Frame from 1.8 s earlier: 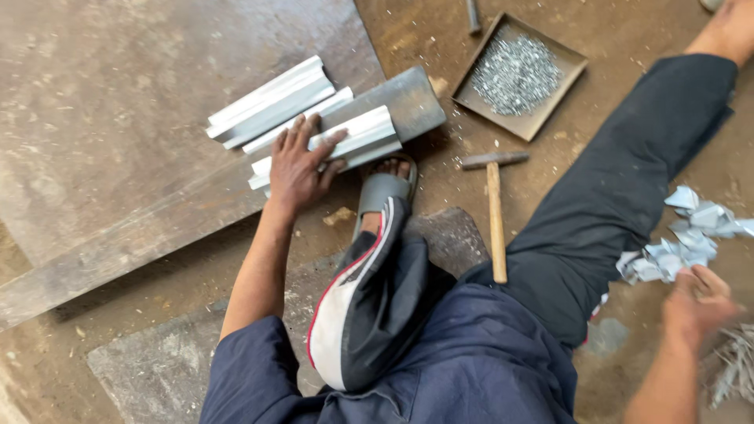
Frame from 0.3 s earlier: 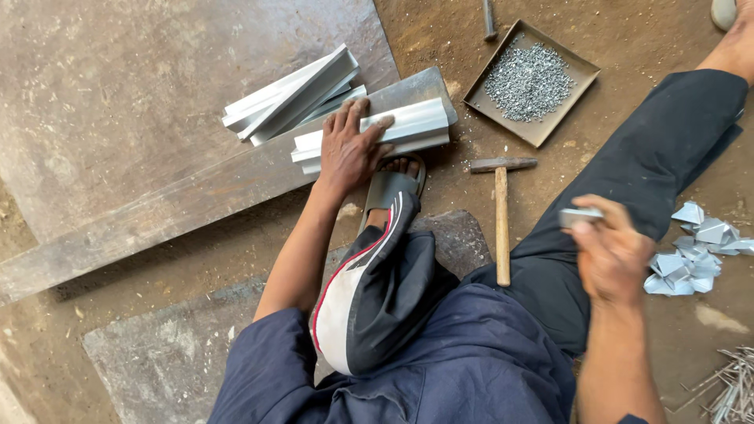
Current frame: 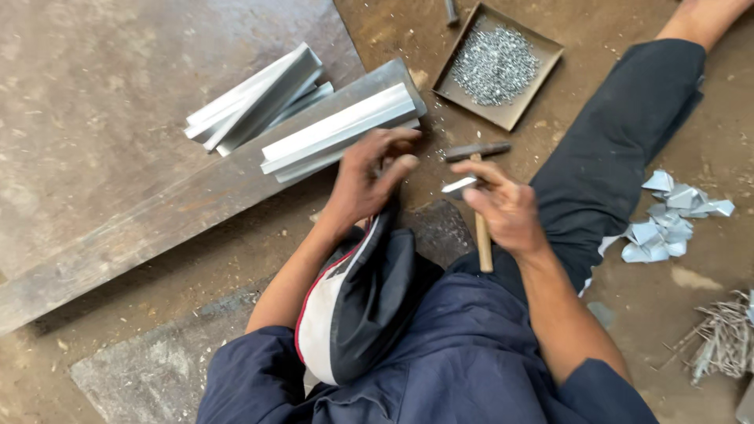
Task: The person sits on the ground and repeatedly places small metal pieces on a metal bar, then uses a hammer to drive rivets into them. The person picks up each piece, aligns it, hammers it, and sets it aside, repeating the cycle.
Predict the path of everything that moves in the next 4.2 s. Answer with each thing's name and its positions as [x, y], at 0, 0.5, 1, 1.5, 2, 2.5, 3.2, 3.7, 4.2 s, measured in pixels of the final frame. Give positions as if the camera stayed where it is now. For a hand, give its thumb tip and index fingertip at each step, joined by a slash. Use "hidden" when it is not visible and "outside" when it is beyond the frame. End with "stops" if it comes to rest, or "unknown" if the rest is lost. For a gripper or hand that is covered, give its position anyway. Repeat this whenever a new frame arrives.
wooden-handled hammer: [479, 194] [479, 194] [479, 194] [479, 194] [479, 194] [479, 194] [479, 194] [476, 180] [477, 82]
long folded sheet-metal channel: [342, 133] [342, 133] [342, 133] [342, 133] [342, 133] [344, 126] [353, 123] [356, 117] [355, 116]
small folded metal end cap: [459, 185] [428, 154] [440, 175] [434, 165] [429, 156] [437, 108] [424, 89] [421, 82] [418, 75]
left hand: [407, 163]/[407, 135] [427, 167]/[427, 150] [426, 159]/[430, 122] [440, 176]/[442, 120] [434, 164]/[429, 167] [383, 127]/[375, 98] [398, 122]/[389, 80] [420, 92]/[418, 60] [411, 82]/[409, 53]
right hand: [467, 194]/[460, 170] [442, 163]/[432, 150] [430, 185]/[433, 157] [429, 185]/[423, 162] [432, 174]/[433, 148] [436, 124]/[436, 95] [412, 129]/[432, 73] [459, 206]/[462, 211] [466, 122]/[478, 146]

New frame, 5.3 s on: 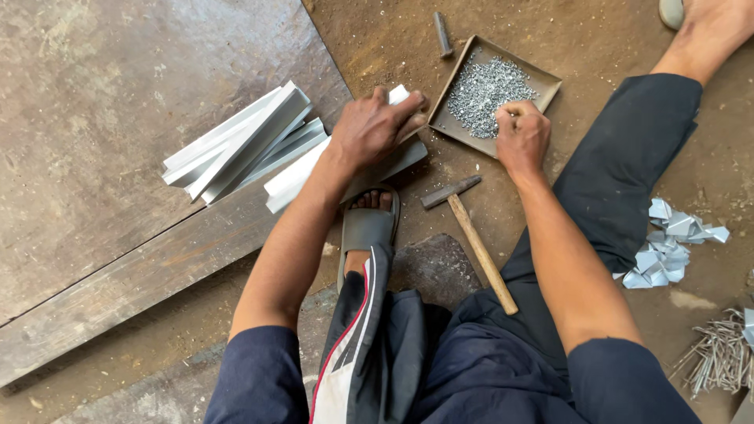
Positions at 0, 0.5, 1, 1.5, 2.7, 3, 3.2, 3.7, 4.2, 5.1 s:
wooden-handled hammer: [467, 227] [467, 227] [467, 227] [467, 227] [441, 141] [441, 133] [463, 121] [596, 108] [518, 160] [481, 156]
long folded sheet-metal channel: [344, 151] [333, 149] [326, 138] [328, 137] [330, 146] [330, 146] [326, 146] [324, 149] [328, 147] [365, 187]
left hand: [423, 118]/[416, 102] [412, 87]/[416, 100] [400, 62]/[407, 84] [400, 63]/[408, 88] [413, 73]/[420, 80] [415, 72]/[420, 78] [408, 73]/[418, 97] [410, 72]/[419, 101] [396, 118]/[405, 87] [400, 179]/[421, 148]
right hand: [498, 103]/[499, 107] [451, 143]/[449, 137] [406, 118]/[404, 113] [397, 104]/[399, 92] [455, 176]/[459, 189] [456, 172]/[460, 194] [480, 186]/[470, 206] [530, 197]/[511, 204] [513, 208]/[502, 239] [492, 188]/[500, 223]

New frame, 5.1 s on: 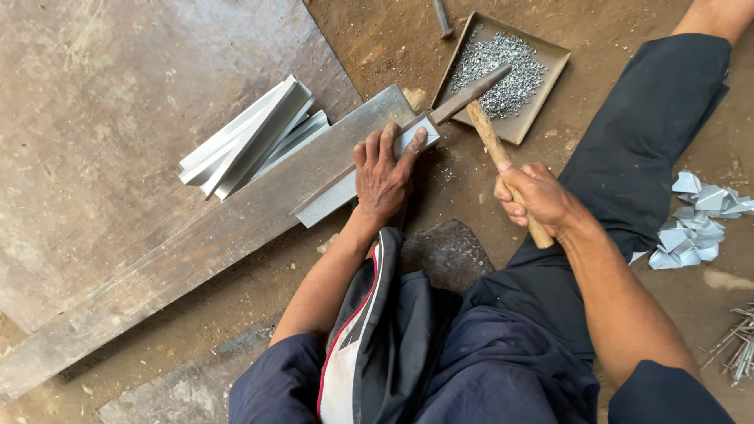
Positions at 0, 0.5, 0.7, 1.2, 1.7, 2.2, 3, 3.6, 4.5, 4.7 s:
wooden-handled hammer: [487, 132] [481, 210] stops
long folded sheet-metal channel: [366, 171] [367, 170] [367, 171] [363, 172] [362, 171] [360, 172] [361, 185] [355, 173] [351, 164] [358, 169]
left hand: [403, 161]/[422, 128] [405, 160]/[422, 129] [405, 158]/[422, 127] [402, 160]/[418, 128] [400, 158]/[417, 127] [401, 159]/[417, 128] [408, 177]/[425, 150] [401, 161]/[414, 129] [418, 148]/[425, 94] [424, 154]/[426, 104]
right hand: [499, 164]/[509, 200] [483, 194]/[497, 186] [510, 94]/[514, 91] [519, 85]/[508, 84] [475, 54]/[465, 59] [474, 126]/[471, 121] [430, 130]/[424, 118] [429, 127]/[431, 108] [421, 117]/[424, 95] [449, 166]/[471, 142]

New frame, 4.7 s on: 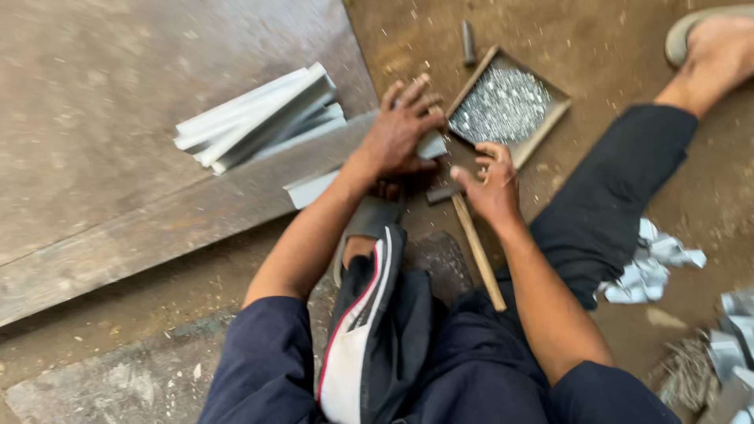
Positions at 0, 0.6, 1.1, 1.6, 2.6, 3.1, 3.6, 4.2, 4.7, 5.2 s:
wooden-handled hammer: [469, 231] [476, 181] [464, 167] [511, 210] [467, 236] stops
long folded sheet-metal channel: [365, 168] [365, 167] [366, 170] [367, 168] [370, 171] [317, 155] [311, 170] [312, 169] [316, 159] [316, 159]
small folded metal end cap: hidden hidden hidden hidden hidden hidden hidden hidden [511, 217] [476, 186]
left hand: [430, 166]/[441, 121] [432, 165]/[437, 119] [434, 160]/[438, 111] [431, 162]/[435, 111] [418, 154]/[423, 127] [292, 176]/[303, 185] [349, 189]/[338, 172] [358, 171]/[345, 148] [484, 206]/[494, 206] [465, 188]/[462, 190]
right hand: [450, 182]/[473, 163] [486, 213]/[483, 227] [478, 207]/[477, 220] [481, 218]/[475, 218] [456, 244]/[478, 249] [392, 163]/[393, 135] [468, 169]/[488, 141] [662, 229]/[667, 228] [510, 229]/[505, 218] [477, 196]/[487, 166]

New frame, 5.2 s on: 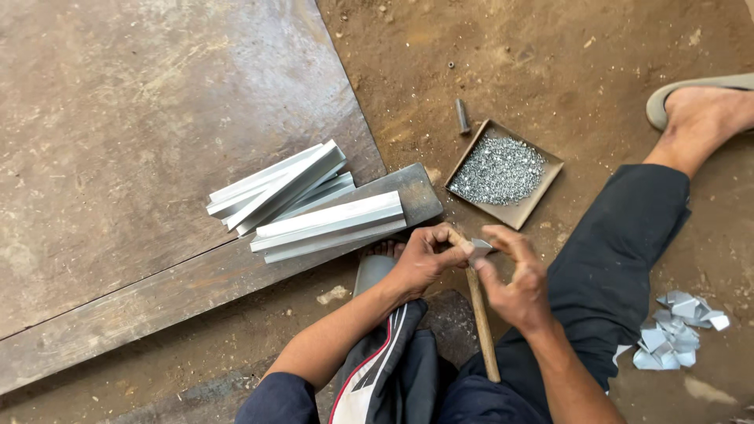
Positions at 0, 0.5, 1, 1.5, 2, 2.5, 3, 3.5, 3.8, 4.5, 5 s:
wooden-handled hammer: [477, 300] [477, 300] [477, 300] [477, 300] [477, 300] [477, 300] [477, 300] [475, 290] [505, 212] [472, 295] [472, 295]
long folded sheet-metal channel: [330, 226] [330, 226] [330, 226] [330, 226] [330, 226] [366, 221] [366, 219] [367, 215] stops
small folded metal end cap: [478, 250] [468, 248] [467, 249] [471, 235] [477, 226] [442, 194] [437, 192] [435, 188] hidden hidden hidden
left hand: [468, 252]/[465, 253] [469, 247]/[471, 217] [470, 250]/[474, 214] [470, 238]/[467, 239] [411, 238]/[398, 208] [410, 218]/[399, 196] [411, 216]/[401, 195] [437, 208]/[441, 175] [433, 195]/[433, 171] [429, 197]/[438, 177] [439, 187]/[442, 169]
right hand: [479, 259]/[486, 231] [462, 257]/[465, 234] [458, 258]/[461, 236] [469, 245]/[474, 223] [467, 239]/[474, 214] [438, 209]/[434, 186] [424, 221]/[433, 187] [460, 307]/[466, 315] [482, 242]/[489, 262] [479, 271]/[489, 264] [501, 179]/[504, 186]

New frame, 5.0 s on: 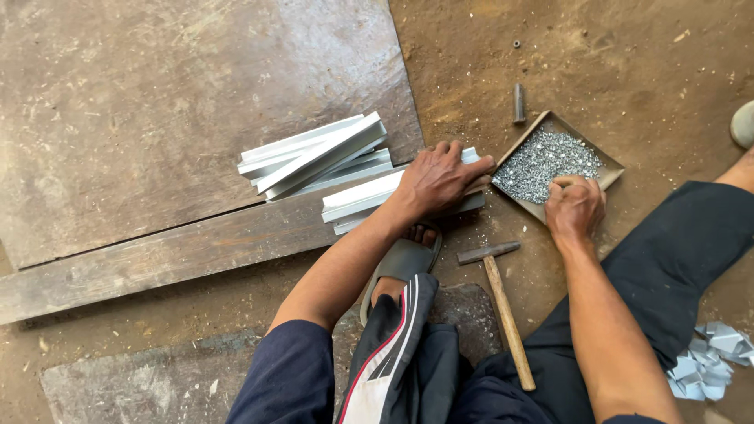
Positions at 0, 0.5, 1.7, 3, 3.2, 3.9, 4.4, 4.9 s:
wooden-handled hammer: [500, 294] [500, 294] [500, 294] [494, 198] [503, 191] [558, 182] [599, 202] [545, 268]
long folded sheet-metal channel: [403, 192] [397, 176] [399, 167] [398, 173] [398, 172] [398, 170] [397, 171] [415, 232]
left hand: [487, 180]/[492, 160] [496, 148]/[498, 138] [490, 128]/[488, 150] [496, 139]/[493, 134] [498, 139]/[497, 134] [495, 133]/[492, 145] [484, 146]/[491, 148] [463, 225]/[492, 203]
right hand: [551, 179]/[553, 186] [544, 199]/[541, 193] [486, 191]/[498, 177] [506, 239]/[508, 254] [514, 232]/[503, 258] [551, 239]/[536, 256] [568, 249]/[543, 275] [538, 297]/[534, 326]

